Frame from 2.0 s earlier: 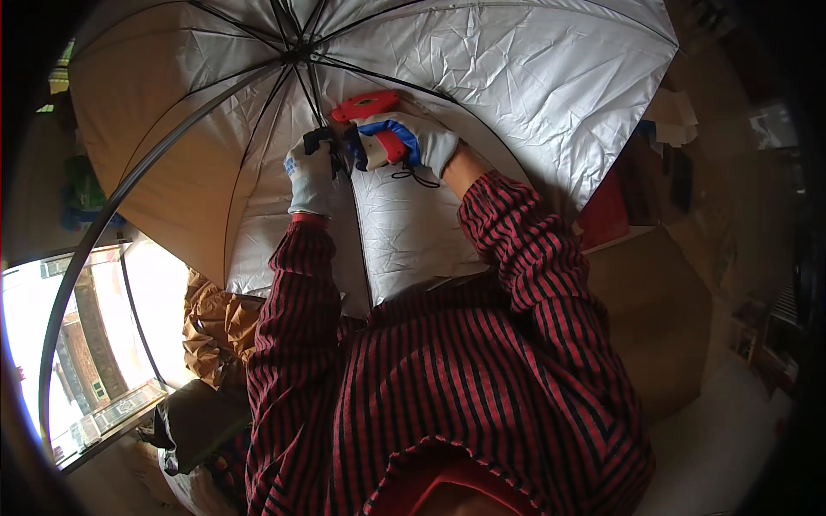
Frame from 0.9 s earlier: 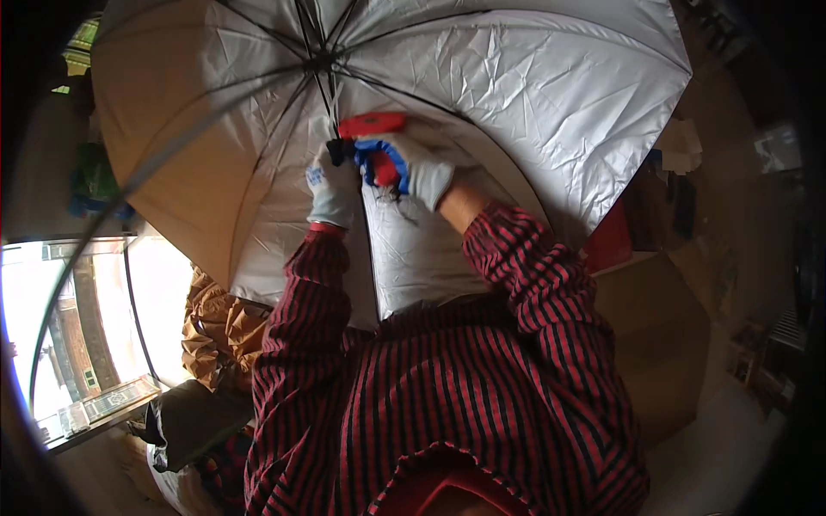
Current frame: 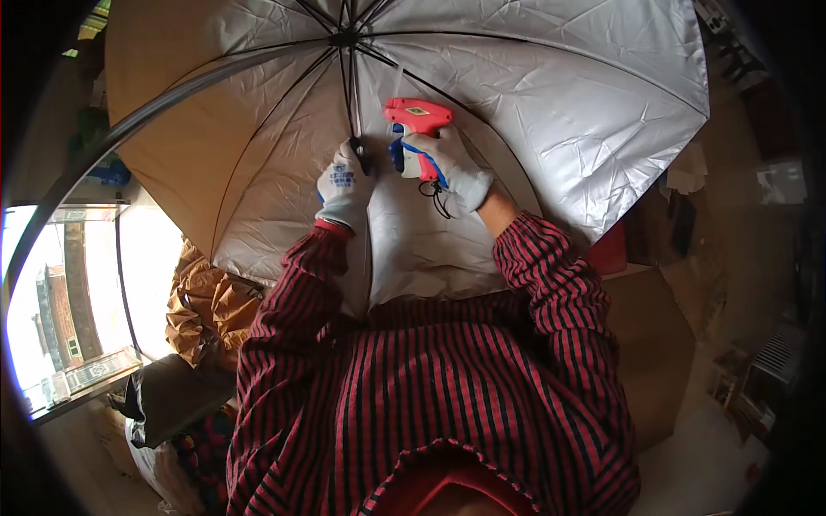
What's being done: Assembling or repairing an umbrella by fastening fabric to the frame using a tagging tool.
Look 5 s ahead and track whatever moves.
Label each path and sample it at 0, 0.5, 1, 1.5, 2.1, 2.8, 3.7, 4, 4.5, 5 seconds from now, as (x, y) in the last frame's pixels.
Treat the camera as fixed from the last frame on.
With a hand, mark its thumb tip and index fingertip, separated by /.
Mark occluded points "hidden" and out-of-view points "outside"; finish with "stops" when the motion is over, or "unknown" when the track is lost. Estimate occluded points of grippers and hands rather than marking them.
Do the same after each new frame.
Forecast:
open silver-lined umbrella: (387, 80) (409, 79) (408, 82) (411, 80) (403, 83) (368, 62) (407, 68) (407, 71) (399, 76) (398, 75)
red tagging gun with yellow label: (419, 121) (413, 120) (409, 126) (418, 124) (411, 116) (408, 126) (418, 111) (410, 115) (413, 112) (406, 111)
left hand: (375, 162)/(350, 141) (372, 132)/(372, 126) (370, 127)/(370, 124) (369, 132)/(374, 129) (371, 135)/(372, 132) (273, 94)/(260, 85) (374, 128)/(372, 116) (369, 120)/(369, 110) (359, 124)/(361, 122) (361, 126)/(367, 122)
right hand: (409, 135)/(407, 128) (399, 129)/(396, 126) (398, 139)/(395, 139) (401, 156)/(392, 148) (394, 137)/(388, 140) (403, 142)/(384, 146) (401, 124)/(400, 117) (391, 132)/(389, 126) (401, 140)/(390, 137) (388, 135)/(386, 143)

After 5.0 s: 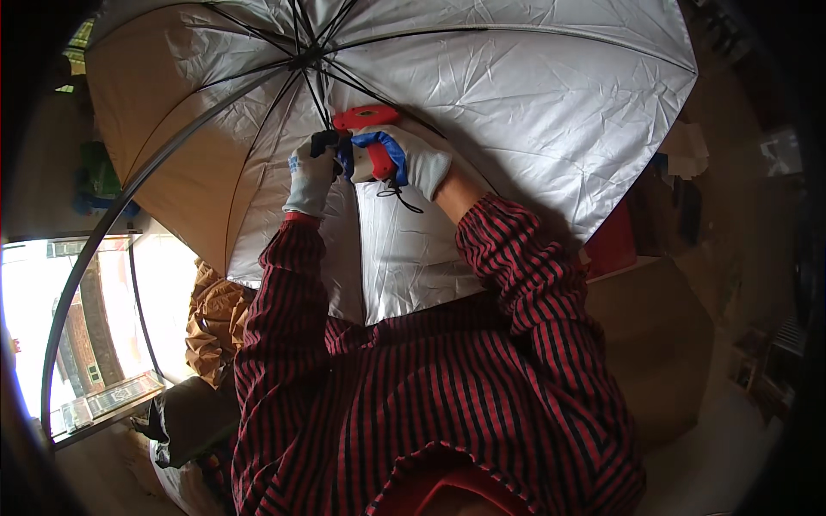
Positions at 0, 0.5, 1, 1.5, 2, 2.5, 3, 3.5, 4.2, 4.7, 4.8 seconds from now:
open silver-lined umbrella: (361, 90) (358, 85) (366, 72) (368, 80) (362, 83) (359, 86) (359, 88) (360, 87) (357, 75) stops
red tagging gun with yellow label: (369, 123) (364, 121) (386, 123) (377, 119) (379, 117) (375, 116) (371, 116) (393, 145) (411, 136) (435, 121) (446, 107)
left hand: (333, 143)/(339, 139) (337, 142)/(333, 137) (279, 117)/(263, 109) (343, 132)/(344, 130) (335, 131)/(341, 134) (334, 134)/(341, 135) (339, 138)/(344, 137) (331, 135)/(329, 132) (343, 151)/(326, 143) (363, 158)/(351, 153) (362, 157)/(350, 153)
right hand: (355, 148)/(355, 156) (360, 134)/(355, 146) (376, 141)/(365, 144) (365, 135)/(363, 137) (372, 138)/(367, 141) (365, 136)/(362, 143) (357, 145)/(355, 150) (392, 157)/(382, 156) (396, 151)/(391, 144) (414, 132)/(417, 123) (421, 119)/(424, 109)

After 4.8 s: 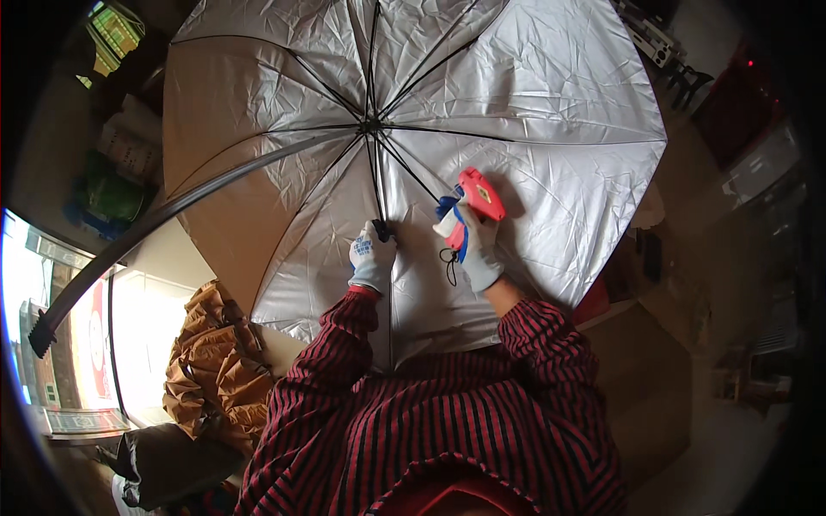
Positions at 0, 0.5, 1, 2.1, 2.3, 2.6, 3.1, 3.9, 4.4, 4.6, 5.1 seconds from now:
open silver-lined umbrella: (396, 152) (398, 157) (401, 166) stops
red tagging gun with yellow label: (478, 199) (471, 199) (419, 206) (405, 206) (405, 207) (409, 201) (410, 203) (408, 204) (412, 200) stops
left hand: (390, 234)/(378, 227) (388, 233)/(376, 229) (380, 222)/(370, 217) (375, 208)/(368, 205) (377, 209)/(371, 205) (373, 207)/(368, 203) (374, 210)/(370, 206) (367, 210)/(362, 208) (367, 211)/(366, 212) (372, 207)/(371, 210) (374, 208)/(366, 208)
right hand: (455, 209)/(456, 197) (452, 202)/(452, 193) (406, 218)/(406, 215) (396, 221)/(393, 221) (396, 221)/(392, 221) (398, 209)/(391, 210) (397, 216)/(395, 221) (398, 227)/(393, 216) (400, 218)/(397, 225) (401, 213)/(398, 219) (403, 209)/(394, 213)

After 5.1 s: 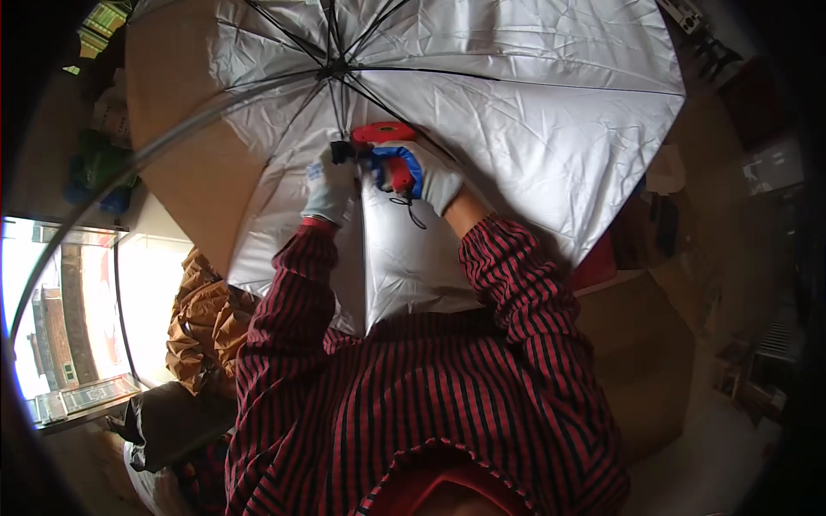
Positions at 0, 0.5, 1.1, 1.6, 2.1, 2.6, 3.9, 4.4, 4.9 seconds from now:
open silver-lined umbrella: (382, 101) (387, 85) (381, 99) (387, 101) (384, 99) (383, 97) (368, 88) (371, 92) (379, 93)
red tagging gun with yellow label: (386, 137) (388, 143) (388, 153) (382, 144) (384, 139) (389, 135) (410, 124) (383, 135) (383, 135)
left hand: (351, 150)/(345, 151) (301, 117)/(280, 102) (356, 172)/(340, 162) (350, 150)/(349, 144) (348, 147)/(348, 142) (347, 150)/(348, 150) (358, 164)/(341, 151) (350, 167)/(338, 158) (347, 161)/(344, 151)
right hand: (380, 149)/(370, 154) (377, 158)/(369, 153) (381, 161)/(381, 155) (371, 153)/(371, 163) (371, 157)/(368, 154) (382, 150)/(375, 155) (391, 134)/(396, 127) (371, 148)/(375, 148) (368, 150)/(367, 145)

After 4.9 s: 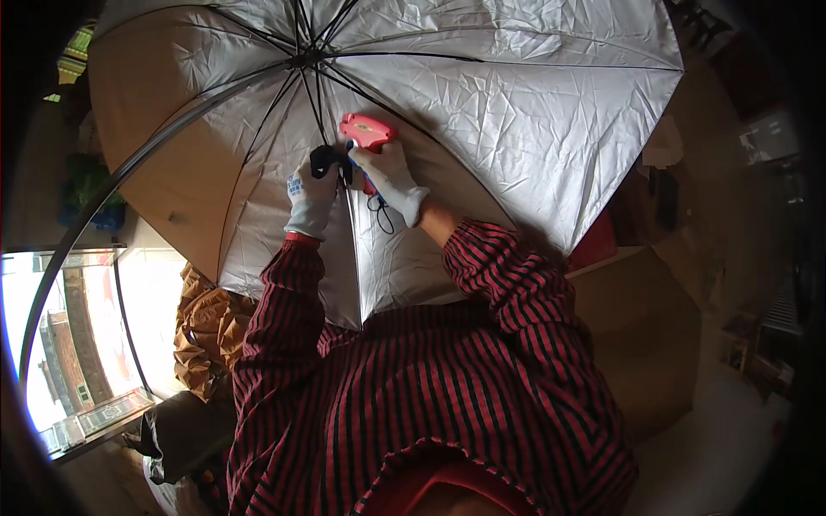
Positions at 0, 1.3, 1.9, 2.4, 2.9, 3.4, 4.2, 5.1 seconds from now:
open silver-lined umbrella: (361, 93) (331, 113) (336, 115) (336, 114) (337, 111) (334, 114) (327, 116) (335, 112)
red tagging gun with yellow label: (368, 134) (555, 206) hidden hidden hidden hidden hidden hidden
red tagging gun with silver label: hidden hidden hidden (624, 154) (352, 166) (341, 183) (339, 182) (351, 174)
left hand: (335, 163)/(331, 153) (311, 168)/(310, 165) (314, 151)/(312, 160) (317, 147)/(314, 152) (319, 145)/(318, 150) (321, 146)/(318, 152) (314, 148)/(313, 154) (319, 152)/(321, 152)
right hand: (354, 151)/(353, 146) (557, 216)/(573, 207) (526, 220)/(532, 211) (566, 146)/(582, 136) (336, 188)/(342, 185) (328, 201)/(330, 202) (330, 196)/(331, 196) (339, 184)/(336, 189)

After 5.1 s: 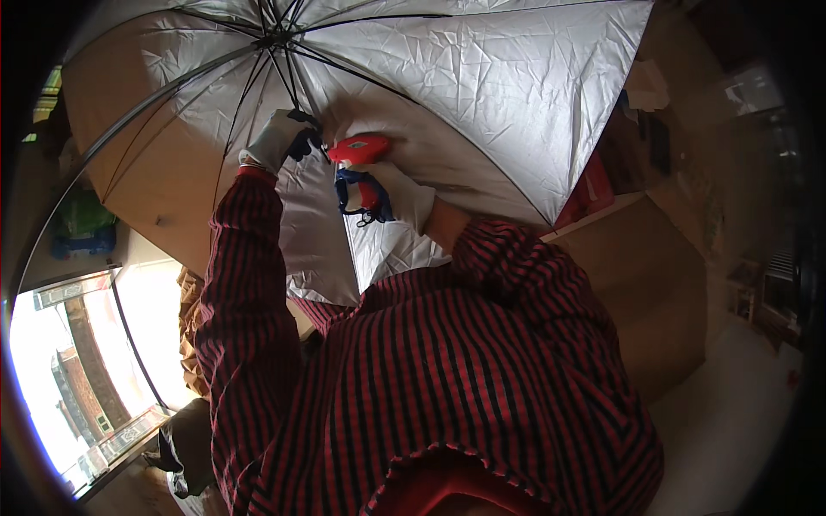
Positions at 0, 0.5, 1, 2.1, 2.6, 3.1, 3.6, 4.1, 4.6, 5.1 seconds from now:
open silver-lined umbrella: (333, 83) (301, 82) (321, 85) (318, 91) (317, 91) (317, 89) (284, 91) (316, 94) (330, 89) (332, 87)
red tagging gun with silver label: (360, 154) (342, 127) (348, 156) (348, 158) (348, 155) (349, 156) (330, 135) (339, 145) (344, 164) (350, 163)
left hand: (316, 131)/(317, 131) (228, 130)/(217, 130) (308, 125)/(299, 133) (303, 131)/(308, 136) (300, 135)/(308, 136) (298, 133)/(308, 132) (227, 138)/(222, 143) (299, 126)/(288, 135) (303, 127)/(303, 135) (304, 128)/(311, 131)
right hand: (346, 167)/(343, 173) (330, 147)/(329, 151) (334, 177)/(336, 177) (335, 173)/(332, 178) (341, 172)/(332, 179) (338, 169)/(333, 176) (317, 164)/(310, 164) (328, 164)/(329, 166) (329, 182)/(327, 184) (336, 178)/(329, 182)

